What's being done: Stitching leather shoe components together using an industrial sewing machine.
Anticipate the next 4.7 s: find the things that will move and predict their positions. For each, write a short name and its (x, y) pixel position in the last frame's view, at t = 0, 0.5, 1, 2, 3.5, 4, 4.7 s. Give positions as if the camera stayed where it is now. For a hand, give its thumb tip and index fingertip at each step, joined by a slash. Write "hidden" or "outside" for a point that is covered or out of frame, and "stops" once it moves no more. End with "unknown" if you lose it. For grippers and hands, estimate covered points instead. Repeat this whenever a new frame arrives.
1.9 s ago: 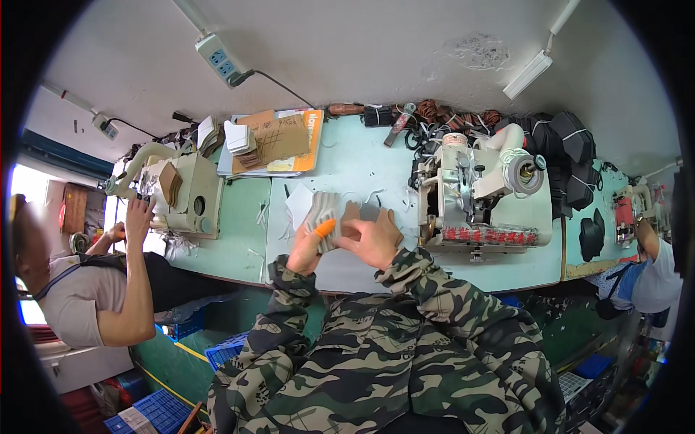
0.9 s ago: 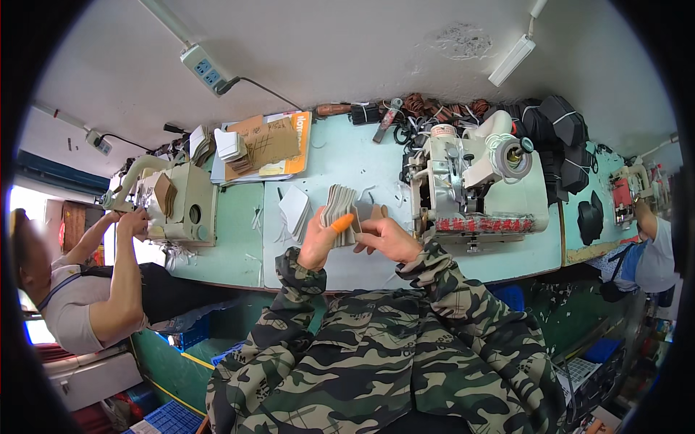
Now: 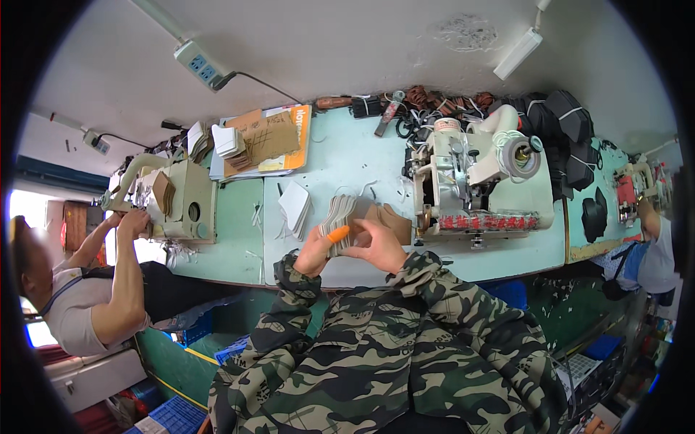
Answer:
small stack of brown and white leather pieces: (341, 218) (320, 221) (331, 219) (325, 227) (332, 222) (340, 220) (324, 233)
left hand: (343, 229)/(349, 219) (318, 226)/(324, 214) (327, 226)/(333, 219) (324, 234)/(326, 225) (328, 231)/(331, 229) (342, 234)/(342, 235) (317, 233)/(321, 234)
right hand: (344, 254)/(355, 223) (359, 233)/(363, 226) (330, 247)/(339, 230) (368, 249)/(367, 242) (335, 247)/(345, 244) (346, 247)/(345, 242) (396, 260)/(404, 256)

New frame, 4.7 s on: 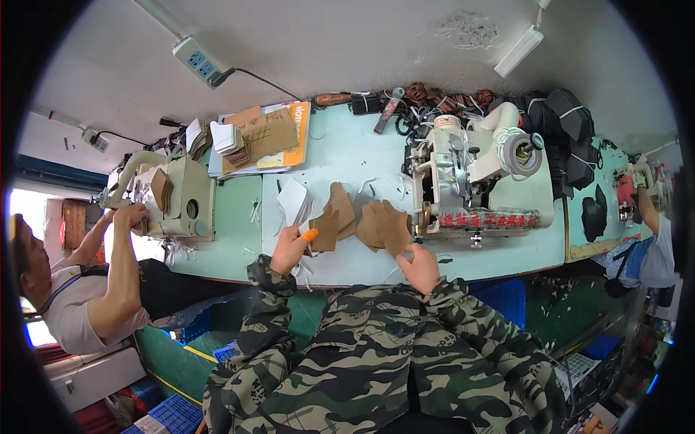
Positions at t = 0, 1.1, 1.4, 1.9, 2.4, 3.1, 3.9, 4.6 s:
small stack of brown and white leather pieces: (323, 230) (340, 232) (293, 228) (343, 229) (323, 217) hidden hidden hidden
thick stack of white-backed leather pieces: (293, 201) (293, 201) (293, 201) (293, 201) (293, 201) (327, 197) (388, 245) hidden
left hand: (315, 231)/(320, 231) (334, 235)/(342, 238) (295, 233)/(294, 245) (339, 225)/(346, 240) (315, 215)/(310, 224) (332, 197)/(319, 189) (400, 234)/(401, 203) (399, 262)/(391, 248)
right hand: (395, 258)/(403, 254) (342, 246)/(344, 240) (326, 242)/(333, 220) (345, 243)/(343, 241) (387, 231)/(391, 225) (347, 224)/(349, 208) (409, 204)/(367, 208) (371, 259)/(363, 239)

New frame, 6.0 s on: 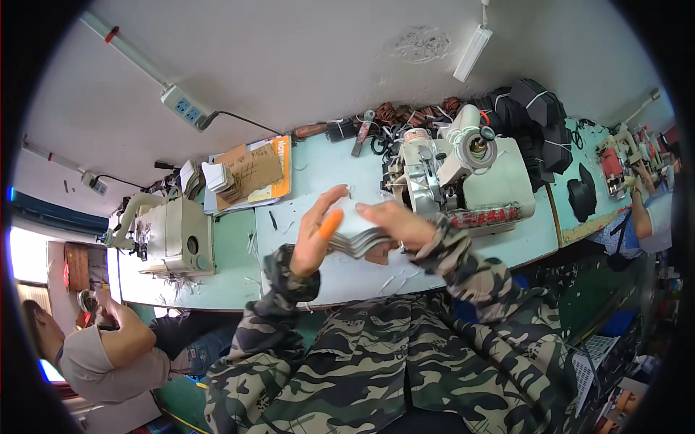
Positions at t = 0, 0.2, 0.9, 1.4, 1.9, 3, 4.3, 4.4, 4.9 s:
thick stack of white-backed leather pieces: (357, 228) (357, 214) (351, 213) (336, 224) (294, 236) (320, 237) (306, 237) (309, 235) (321, 236)
left hand: (348, 219)/(339, 187) (326, 188)/(349, 176) (359, 231)/(349, 192) (336, 225)/(345, 213) (311, 248)/(305, 234) (328, 246)/(329, 230) (304, 235)/(313, 226) (307, 232)/(316, 223) (328, 241)/(331, 230)
right hand: (356, 216)/(360, 236) (374, 190)/(354, 215) (385, 174)/(368, 185) (354, 247)/(355, 231) (360, 248)/(360, 243) (332, 262)/(341, 240) (321, 258)/(321, 250) (323, 255)/(321, 250) (335, 254)/(339, 249)

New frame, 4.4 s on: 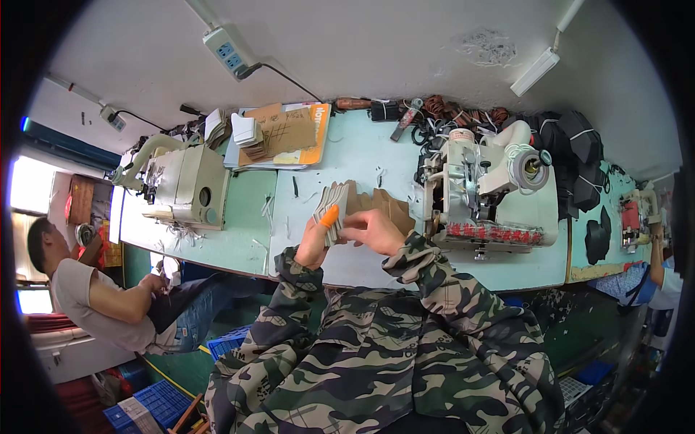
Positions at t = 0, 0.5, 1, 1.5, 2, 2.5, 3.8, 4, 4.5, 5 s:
thick stack of white-backed leather pieces: (332, 210) (345, 214) (322, 217) (344, 218) (319, 216) (334, 212) (314, 226) (309, 225) (340, 221) (324, 221)
left hand: (332, 208)/(341, 200) (351, 222)/(355, 210) (315, 224)/(323, 213) (342, 223)/(349, 208) (317, 221)/(315, 203) (339, 215)/(339, 205) (310, 229)/(316, 211) (304, 225)/(308, 210) (338, 225)/(342, 207) (323, 219)/(328, 207)
right hand: (343, 234)/(341, 228) (355, 235)/(359, 232) (389, 240)/(409, 218) (355, 241)/(358, 225) (325, 239)/(333, 230) (345, 232)/(343, 226) (381, 240)/(381, 236) (400, 241)/(415, 219) (348, 244)/(354, 223) (356, 232)/(359, 221)

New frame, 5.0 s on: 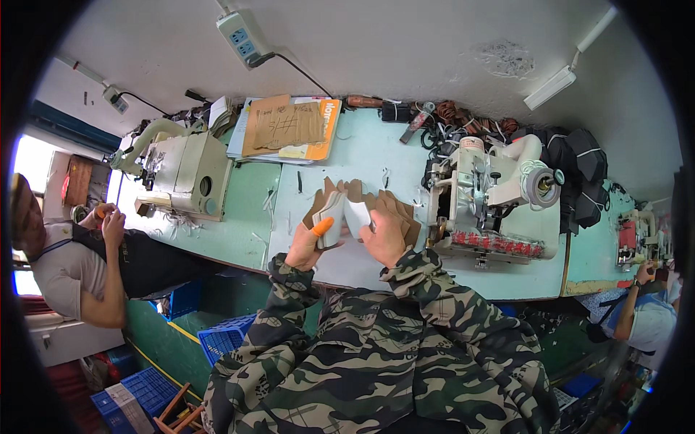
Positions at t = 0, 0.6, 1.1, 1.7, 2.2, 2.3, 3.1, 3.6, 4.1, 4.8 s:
thick stack of white-backed leather pieces: (329, 219) (335, 220) (350, 211) (323, 220) (348, 229) (348, 231) (360, 228) (352, 215) hidden hidden
pile of brown leather pieces: (395, 215) (395, 215) (395, 215) (395, 215) (395, 215) (395, 215) (395, 215) (395, 215) (387, 213) (406, 246)
left hand: (328, 218)/(333, 206) (334, 215)/(338, 224) (350, 215)/(348, 222) (320, 221)/(325, 213) (348, 226)/(354, 226) (345, 227)/(349, 231) (362, 230)/(362, 237) (341, 212)/(343, 217) (379, 233)/(363, 224) (355, 245)/(352, 236)
right hand: (360, 232)/(363, 221) (341, 236)/(342, 236) (356, 232)/(356, 234) (402, 241)/(423, 217) (348, 247)/(351, 232) (351, 245)/(353, 237) (363, 246)/(359, 247) (402, 234)/(399, 231) (381, 223)/(415, 213) (392, 259)/(396, 249)

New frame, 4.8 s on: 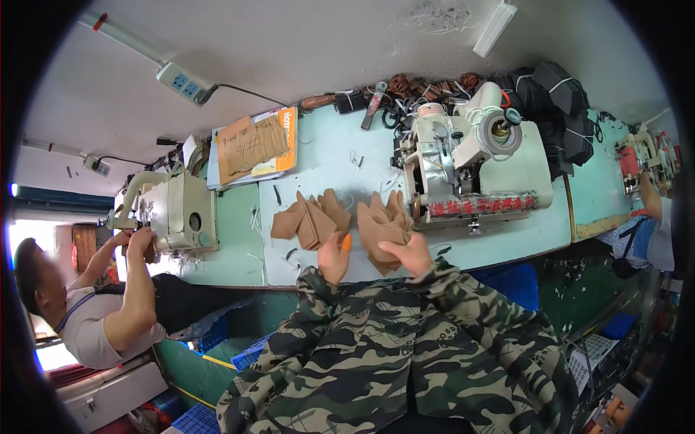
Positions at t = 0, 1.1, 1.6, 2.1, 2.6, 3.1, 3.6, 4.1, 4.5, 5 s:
pile of brown leather pieces: (384, 231) (532, 170) (551, 164) (534, 173) (531, 162) (526, 164) (547, 173) (447, 260) (445, 257) (462, 237)
left hand: (345, 241)/(341, 233) (499, 191)/(508, 142) (511, 184)/(515, 149) (487, 194)/(494, 155) (488, 187)/(491, 138) (500, 188)/(493, 140) (518, 191)/(529, 148) (435, 261)/(431, 246) (435, 262)/(434, 247) (436, 251)/(431, 242)
right hand: (382, 246)/(384, 235) (519, 183)/(519, 156) (530, 186)/(534, 139) (519, 198)/(519, 154) (517, 189)/(525, 148) (515, 182)/(523, 140) (521, 195)/(535, 154) (642, 349)/(643, 339) (636, 375)/(639, 368) (451, 245)/(448, 224)

